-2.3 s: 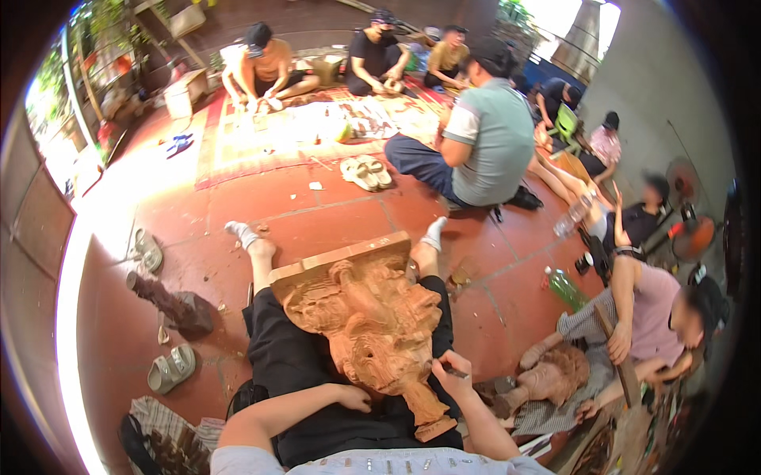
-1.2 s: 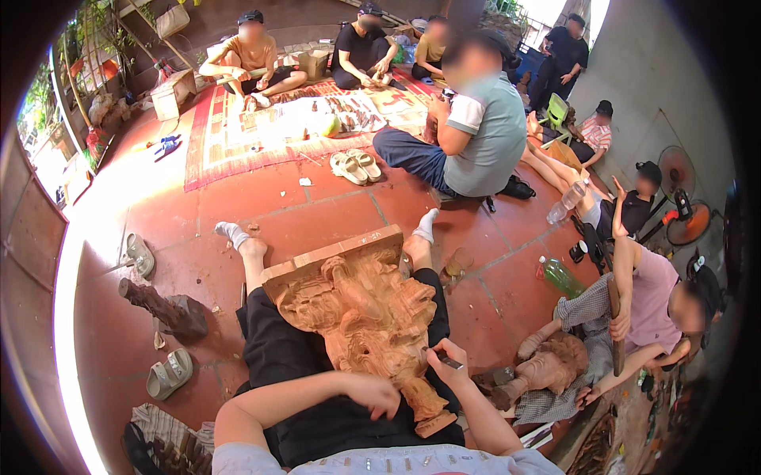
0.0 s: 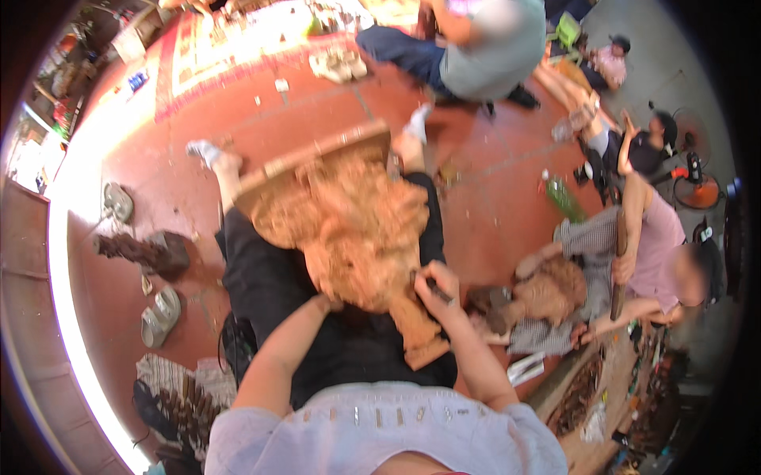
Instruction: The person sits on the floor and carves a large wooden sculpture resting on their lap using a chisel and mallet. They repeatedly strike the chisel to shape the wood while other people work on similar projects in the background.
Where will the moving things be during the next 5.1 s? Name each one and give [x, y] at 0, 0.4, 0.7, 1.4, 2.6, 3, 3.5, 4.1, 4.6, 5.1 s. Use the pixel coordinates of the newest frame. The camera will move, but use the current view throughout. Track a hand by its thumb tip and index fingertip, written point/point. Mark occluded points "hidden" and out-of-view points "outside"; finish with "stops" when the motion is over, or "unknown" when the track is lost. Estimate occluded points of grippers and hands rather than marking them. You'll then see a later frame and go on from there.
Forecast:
metal carving chisel: [436, 289] [435, 269] [433, 269] [435, 273] [441, 286] [438, 288] [427, 273] [418, 274] [421, 278] [431, 268]
large carved wooden sculpture: [351, 228] [350, 229] [350, 227] [351, 226] [348, 225] [346, 228] [344, 225] [335, 222] [342, 225] [350, 221]
left hand: [356, 293]/[354, 292] [361, 280]/[358, 278] [361, 278]/[358, 276] [359, 280]/[356, 277] [359, 278]/[355, 275] [357, 282]/[353, 279] [353, 280]/[349, 276] [353, 283]/[349, 279] [354, 283]/[349, 278] [360, 281]/[356, 276]
right hand: [420, 276]/[427, 279] [415, 259]/[425, 262] [414, 261]/[423, 264] [418, 261]/[428, 267] [421, 273]/[432, 279] [420, 274]/[428, 277] [415, 264]/[424, 268] [407, 263]/[415, 265] [408, 266]/[418, 270] [413, 258]/[424, 261]

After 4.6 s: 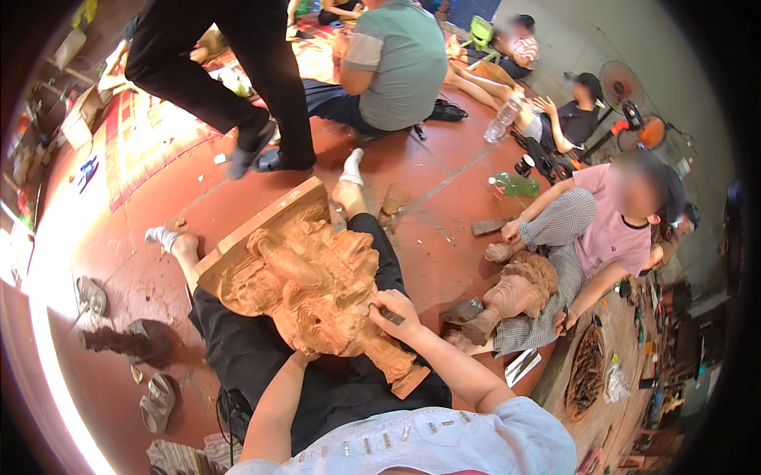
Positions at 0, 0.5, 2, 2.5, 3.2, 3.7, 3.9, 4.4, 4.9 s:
metal carving chisel: [389, 315] [396, 304] [403, 314] [401, 301] [409, 310] [401, 299] [406, 313] [402, 301] [412, 307]
left hand: [332, 334]/[328, 330] [338, 331]/[334, 327] [338, 331]/[333, 327] [337, 345]/[334, 338] [336, 290]/[333, 276] [311, 269]/[303, 253] [298, 247]/[294, 248] [302, 236]/[296, 238] [301, 237]/[296, 240]

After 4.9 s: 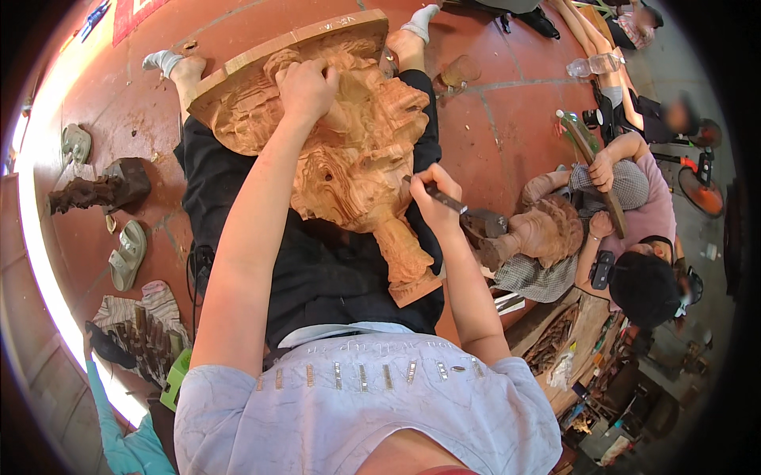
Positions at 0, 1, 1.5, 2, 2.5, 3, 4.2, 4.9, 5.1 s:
metal carving chisel: [442, 197] [440, 208] [435, 214] [440, 198] [433, 196] [426, 193] [415, 184] stops
left hand: [332, 69]/[324, 73] [329, 73]/[322, 76] [329, 72]/[322, 76] [328, 73]/[322, 76] [326, 75]/[320, 79] [329, 75]/[324, 77] [314, 71]/[310, 72] stops
right hand: [415, 174]/[423, 181] [414, 187]/[427, 195] [415, 191]/[426, 196] [419, 183]/[431, 191] [411, 181]/[423, 187] [405, 178]/[417, 182] [403, 177]/[412, 182] [402, 185]/[412, 187] [401, 179]/[413, 183]

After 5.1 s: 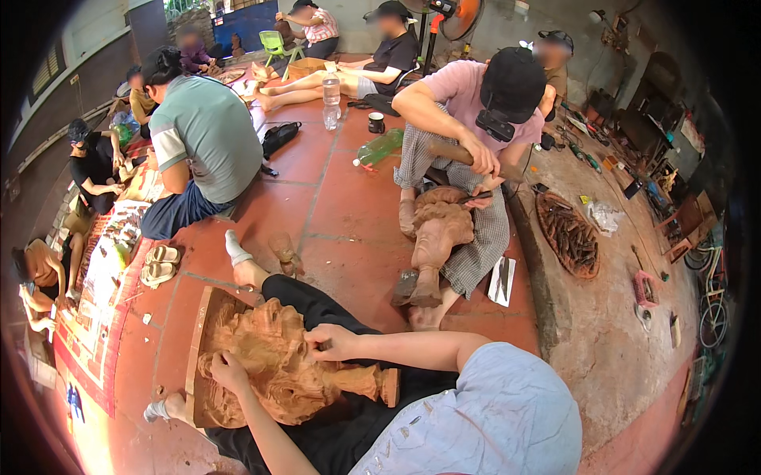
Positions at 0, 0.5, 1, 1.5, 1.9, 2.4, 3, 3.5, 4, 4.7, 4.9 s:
metal carving chisel: [321, 346] [329, 346] [332, 347] [330, 348] [338, 343] [351, 338] [349, 326] [343, 324] [330, 343] [328, 345] [336, 348]
right hand: [314, 352]/[320, 346] [319, 355]/[325, 349] [318, 354]/[325, 351] [315, 359]/[322, 353] [320, 352]/[327, 346] [330, 348]/[336, 342] [328, 339]/[333, 337] [323, 335]/[327, 338] [320, 350]/[322, 343] stops

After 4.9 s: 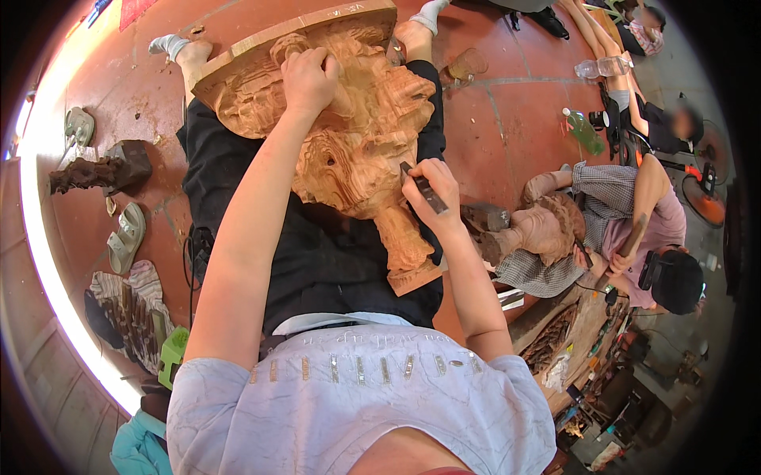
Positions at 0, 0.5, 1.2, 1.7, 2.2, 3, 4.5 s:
metal carving chisel: [426, 190] [426, 180] [426, 178] [425, 192] [424, 175] [422, 172] [418, 170]

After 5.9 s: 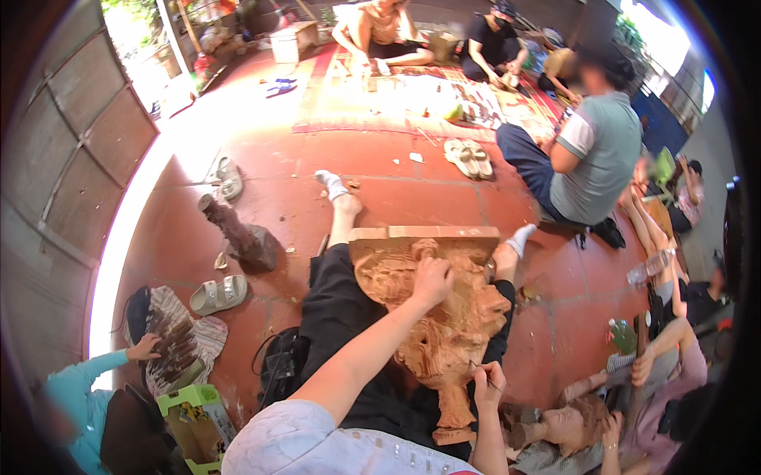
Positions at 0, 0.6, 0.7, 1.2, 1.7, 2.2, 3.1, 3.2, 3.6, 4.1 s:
metal carving chisel: [486, 375] [499, 391] [494, 389] [484, 381] [483, 369] [481, 378] [482, 383] [492, 377] [483, 370] [482, 362]

